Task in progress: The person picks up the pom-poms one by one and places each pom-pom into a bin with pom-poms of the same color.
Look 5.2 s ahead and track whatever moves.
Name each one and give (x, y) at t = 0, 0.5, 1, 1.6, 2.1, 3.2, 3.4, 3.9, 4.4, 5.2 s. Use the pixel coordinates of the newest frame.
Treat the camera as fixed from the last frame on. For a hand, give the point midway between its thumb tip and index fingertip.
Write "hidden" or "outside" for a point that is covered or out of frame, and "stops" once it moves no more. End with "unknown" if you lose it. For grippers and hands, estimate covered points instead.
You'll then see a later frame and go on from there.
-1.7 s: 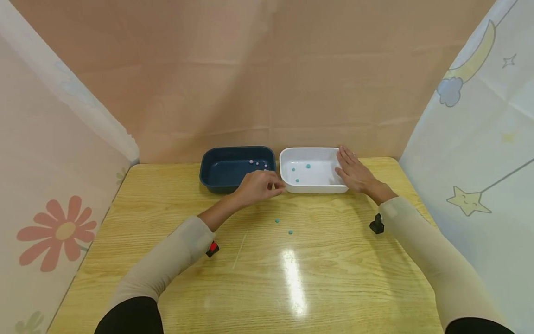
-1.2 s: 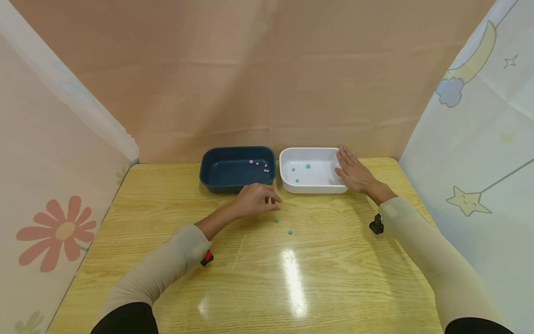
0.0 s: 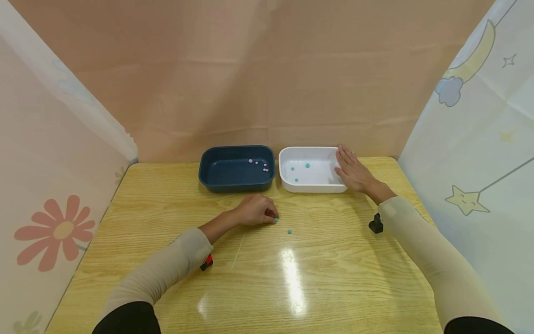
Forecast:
small blue pom-pom: (276, 220) (276, 220) (277, 217) (280, 207) (284, 192) (290, 168) (291, 166) (291, 163) (309, 181) (309, 181)
left hand: (280, 223) (281, 223) (281, 221) (285, 210) (289, 195) (296, 168) (298, 167) (296, 163) (294, 160) (294, 168)

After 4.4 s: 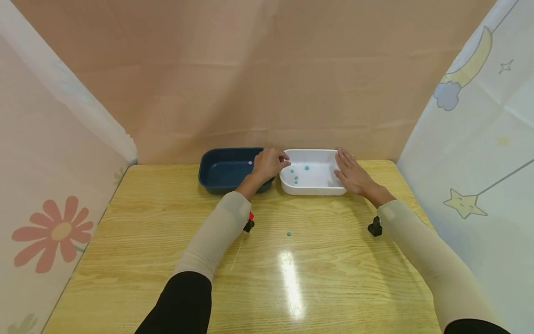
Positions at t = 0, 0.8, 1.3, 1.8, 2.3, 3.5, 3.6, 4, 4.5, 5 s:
small blue pom-pom: (289, 234) (289, 234) (289, 234) (289, 234) (289, 234) (289, 233) (289, 233) (289, 229) (290, 221) (293, 207)
left hand: (294, 162) (293, 170) (294, 185) (296, 206) (295, 224) (294, 238) (294, 238) (294, 232) (294, 224) (298, 210)

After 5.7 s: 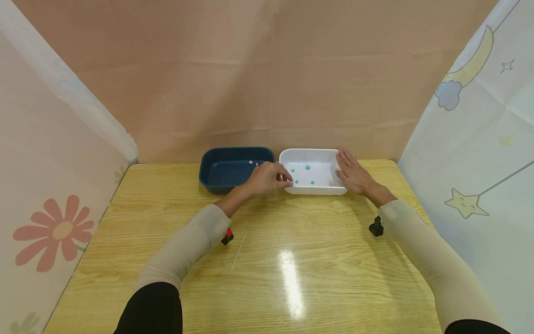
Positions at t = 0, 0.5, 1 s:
small blue pom-pom: (292, 183) (291, 171) (295, 175)
left hand: (296, 184) (296, 172) (296, 162)

